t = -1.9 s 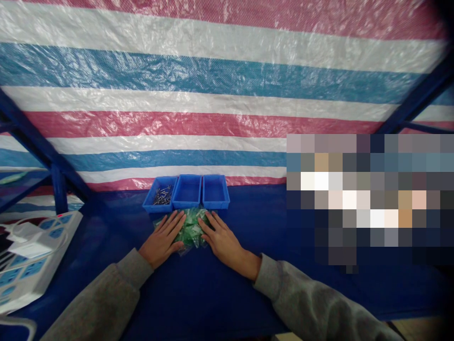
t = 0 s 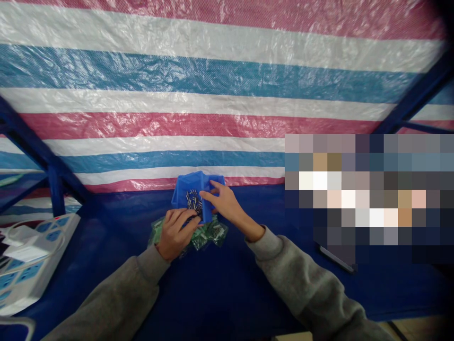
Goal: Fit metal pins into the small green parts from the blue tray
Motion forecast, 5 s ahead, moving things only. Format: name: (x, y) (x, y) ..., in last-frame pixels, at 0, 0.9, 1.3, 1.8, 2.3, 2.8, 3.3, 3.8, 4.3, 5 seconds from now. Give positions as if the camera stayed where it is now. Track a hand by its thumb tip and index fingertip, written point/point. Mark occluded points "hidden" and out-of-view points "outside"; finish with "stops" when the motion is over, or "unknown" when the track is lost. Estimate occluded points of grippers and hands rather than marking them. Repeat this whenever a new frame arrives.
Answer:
blue plastic tray: (194, 195) (195, 199) (195, 199) (194, 200) (195, 198) (193, 194) (201, 187) (209, 181) (207, 184) (187, 189)
bunch of metal pins: (194, 201) (193, 212) (191, 215) (191, 220) (192, 225) stops

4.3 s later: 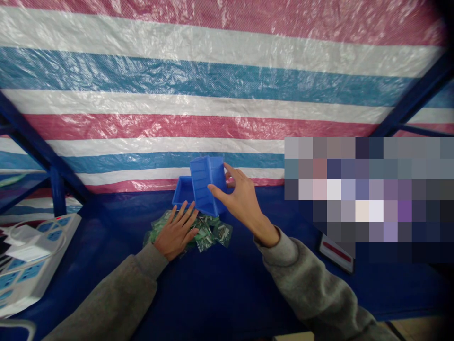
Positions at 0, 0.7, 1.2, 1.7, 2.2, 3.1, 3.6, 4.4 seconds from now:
blue plastic tray: (209, 185) (189, 190) (153, 195) (163, 193) stops
bunch of metal pins: (195, 225) (195, 225) (195, 225) (195, 225) (191, 225) (185, 228) stops
left hand: (197, 232)/(201, 212) (182, 216)/(185, 213) (155, 207)/(155, 205) (162, 208)/(167, 204) (184, 254)/(193, 228) (176, 248)/(180, 221) (181, 243)/(180, 215) (173, 246)/(176, 221)
right hand: (211, 186)/(222, 163) (207, 186)/(209, 177) (210, 205)/(210, 201) (210, 203)/(210, 201) (204, 266)/(201, 224) (199, 251)/(198, 219) (197, 240)/(200, 211) (202, 254)/(205, 220)

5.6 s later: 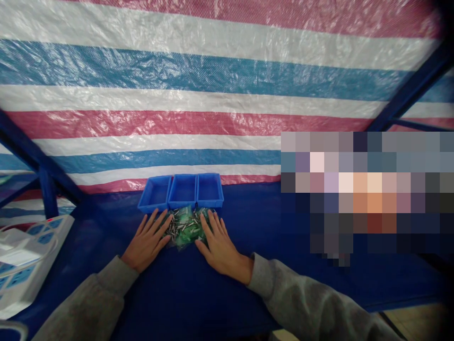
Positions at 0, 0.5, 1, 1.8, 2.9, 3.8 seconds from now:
single metal pin: hidden (224, 215) (224, 215) (222, 214) (191, 206) (188, 207)
left hand: (170, 237)/(174, 218) (178, 234)/(180, 214) (183, 245)/(185, 219) (180, 233)/(182, 214) (184, 210)/(187, 204) (181, 210)/(182, 208)
right hand: (198, 242)/(201, 215) (199, 236)/(199, 212) (197, 243)/(201, 217) (226, 217)/(227, 217) (196, 207)/(194, 206) (196, 208)/(193, 208)

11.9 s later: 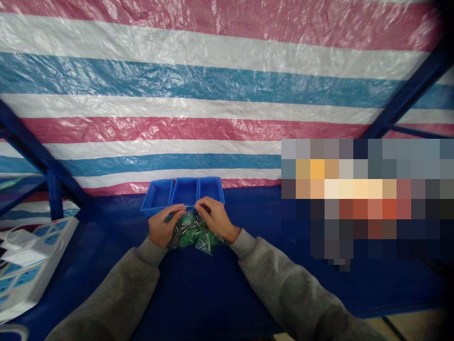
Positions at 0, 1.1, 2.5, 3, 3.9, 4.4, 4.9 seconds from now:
single metal pin: (190, 207) (189, 210) (189, 214) (174, 189) (188, 194) (187, 180) hidden
left hand: (182, 212)/(183, 208) (181, 212)/(182, 210) (185, 216)/(187, 215) (176, 193)/(173, 182) (188, 194)/(191, 190) (184, 182)/(183, 182) (172, 203)/(169, 205)
right hand: (197, 207)/(195, 211) (194, 210)/(193, 212) (197, 218)/(191, 215) (202, 212)/(196, 209) (208, 208)/(202, 207) (208, 208)/(203, 207) (207, 211)/(204, 201)

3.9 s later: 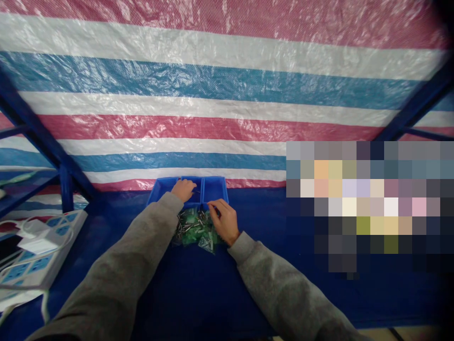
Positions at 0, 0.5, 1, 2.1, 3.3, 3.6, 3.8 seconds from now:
single metal pin: (193, 191) (192, 178) hidden hidden (164, 191) stops
left hand: (193, 192)/(196, 188) (189, 180)/(189, 179) (177, 199)/(174, 201) (175, 201)/(176, 196) (186, 213)/(190, 211) stops
right hand: (212, 206)/(207, 205) (213, 206)/(207, 205) (211, 209)/(208, 199) (212, 209)/(207, 204) (208, 211)/(204, 200) (203, 213)/(201, 204) (202, 214)/(200, 212)

